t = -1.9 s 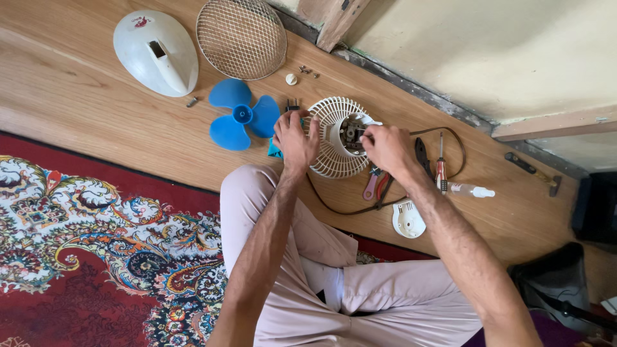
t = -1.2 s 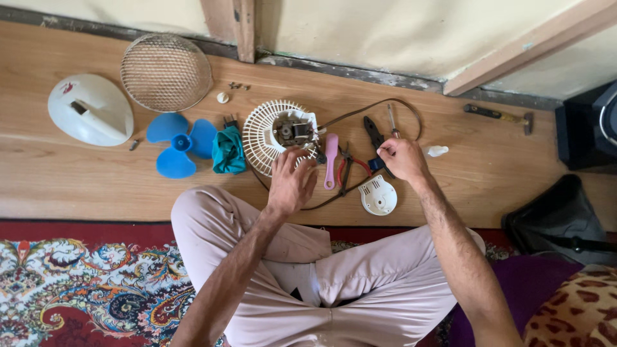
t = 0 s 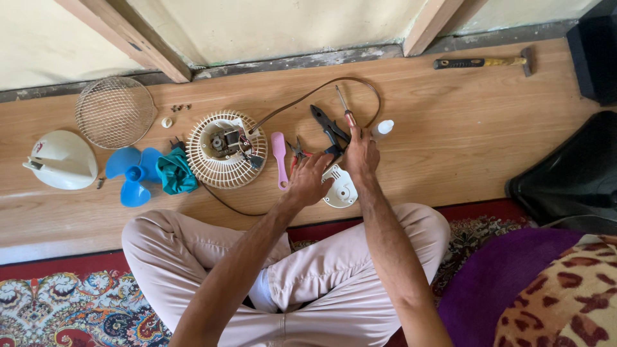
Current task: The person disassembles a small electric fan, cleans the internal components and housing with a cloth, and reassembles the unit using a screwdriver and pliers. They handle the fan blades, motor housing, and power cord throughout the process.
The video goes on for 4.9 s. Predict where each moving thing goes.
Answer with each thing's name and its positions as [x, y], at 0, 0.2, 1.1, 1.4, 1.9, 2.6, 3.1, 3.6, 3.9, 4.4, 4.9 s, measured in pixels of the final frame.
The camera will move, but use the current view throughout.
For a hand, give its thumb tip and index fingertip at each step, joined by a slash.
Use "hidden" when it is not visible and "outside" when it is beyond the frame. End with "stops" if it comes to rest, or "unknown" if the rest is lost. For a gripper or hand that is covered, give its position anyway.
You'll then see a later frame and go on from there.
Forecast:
red-handled screwdriver: [349, 117] [350, 119] [346, 121] [344, 115] [357, 94] [392, 103] [390, 101] [382, 102] [368, 104] [335, 117] [307, 137]
left hand: [331, 180]/[330, 155] [333, 182]/[334, 150] [331, 178]/[330, 145] [326, 124]/[324, 121] [319, 64]/[323, 51] [344, 91]/[350, 79] [328, 92]/[338, 81] [315, 92]/[326, 87] [304, 94]/[313, 89] [282, 109]/[282, 101] [269, 117]/[268, 125]
right hand: [351, 146]/[355, 127] [350, 146]/[355, 129] [341, 140]/[351, 130] [345, 126]/[353, 115] [382, 117]/[382, 100] [428, 109]/[405, 108] [437, 111]/[422, 100] [429, 112]/[419, 99] [410, 111]/[402, 100] [355, 129]/[357, 111] [337, 135]/[331, 130]

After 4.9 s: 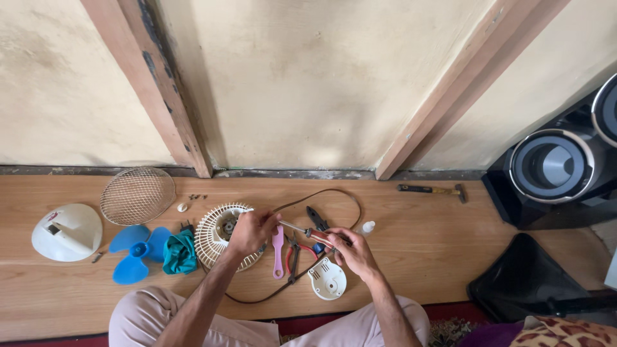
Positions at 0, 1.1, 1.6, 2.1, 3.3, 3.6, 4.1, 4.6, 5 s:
red-handled screwdriver: [312, 233] [250, 236] [249, 241] [247, 239] hidden hidden hidden [237, 241] [236, 239]
fan motor with white rear grille: [227, 236] [222, 242] [226, 242] [228, 243] [223, 246] stops
left hand: [279, 216]/[276, 223] [228, 237]/[225, 234] [242, 262]/[233, 240] [240, 259]/[234, 244] [238, 262]/[231, 245] [238, 263]/[231, 243] [238, 265]/[232, 247] stops
right hand: [332, 236]/[326, 233] [263, 245]/[255, 234] [268, 242]/[254, 238] [259, 240]/[258, 235] [247, 246]/[251, 238] [238, 248]/[240, 238] [240, 251]/[236, 244] [232, 250]/[245, 234] [239, 252]/[231, 248]

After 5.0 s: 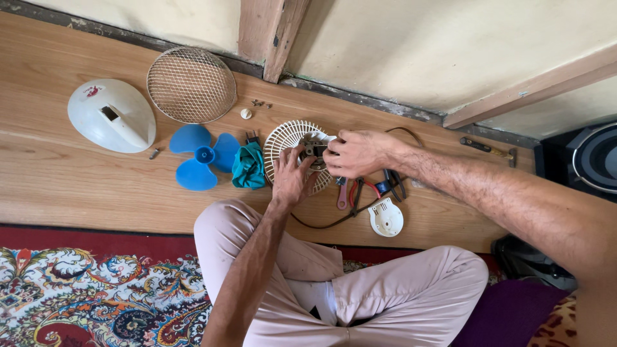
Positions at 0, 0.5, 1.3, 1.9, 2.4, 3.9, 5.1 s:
right hand: [342, 165]/[335, 160] [336, 154]/[338, 145] [342, 155]/[329, 151] [336, 154]/[331, 145] [332, 155]/[327, 155] [320, 135]/[312, 127] [321, 154]/[311, 140]

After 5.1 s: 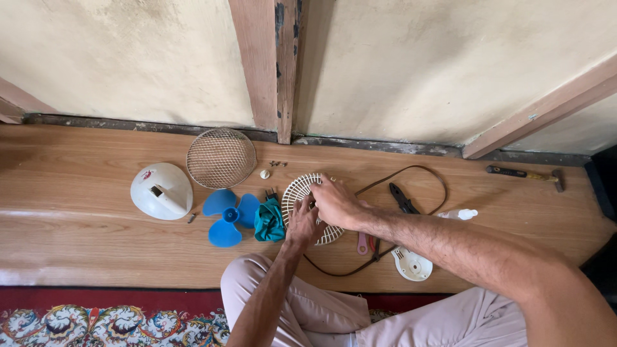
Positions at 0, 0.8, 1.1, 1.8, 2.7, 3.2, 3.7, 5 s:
fan motor with white rear grille: [311, 207] [311, 210] [314, 207] [316, 196] [319, 193] [320, 193] [319, 192] [319, 187]
left hand: [326, 225]/[321, 208] [327, 228]/[322, 215] [327, 225]/[324, 206] [330, 208]/[327, 189] [333, 206]/[326, 193] [333, 204]/[329, 191] [326, 203]/[327, 193] [329, 204]/[333, 195]
right hand: [331, 207]/[321, 194] [333, 204]/[323, 203] [344, 205]/[343, 198] [336, 197]/[339, 193] [337, 189]/[338, 185] [342, 192]/[343, 187] [343, 195]/[344, 190] [351, 191]/[349, 187]

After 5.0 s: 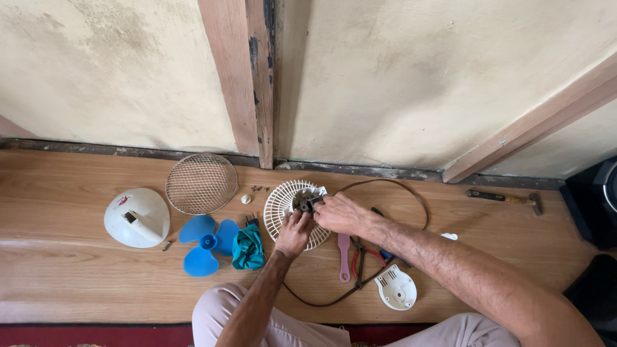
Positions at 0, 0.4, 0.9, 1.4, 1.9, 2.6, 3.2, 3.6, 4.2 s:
left hand: [309, 230]/[313, 221] [312, 225]/[309, 219] [317, 227]/[297, 196] [316, 228]/[300, 202] [314, 229]/[299, 202] [316, 228]/[306, 210] [315, 228]/[305, 207] stops
right hand: [328, 218]/[326, 213] [327, 215]/[324, 210] [326, 206]/[328, 205] [333, 207]/[334, 207] [314, 213]/[312, 208] [321, 209]/[309, 205] [325, 206]/[322, 202] [320, 208]/[306, 197] [318, 201]/[323, 202]

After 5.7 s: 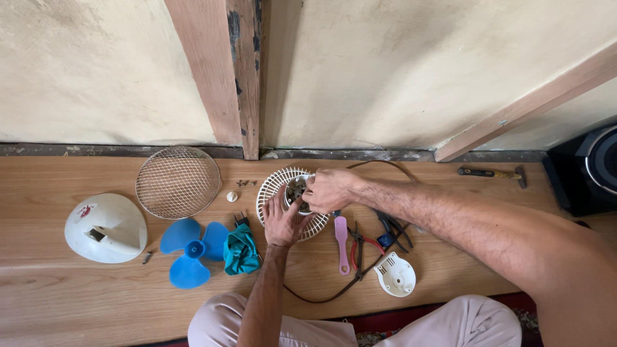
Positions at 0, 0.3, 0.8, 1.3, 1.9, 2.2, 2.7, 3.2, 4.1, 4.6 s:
left hand: [314, 216]/[303, 194] [314, 218]/[303, 197] [316, 218]/[302, 198] [315, 217]/[290, 190] stops
right hand: [322, 203]/[323, 194] [329, 192]/[325, 193] [323, 195]/[323, 188] [325, 198]/[325, 191] [323, 197]/[331, 196] [323, 195]/[326, 194] [324, 199]/[317, 194] [329, 193]/[322, 190] [315, 208]/[316, 195] [318, 203]/[315, 194]

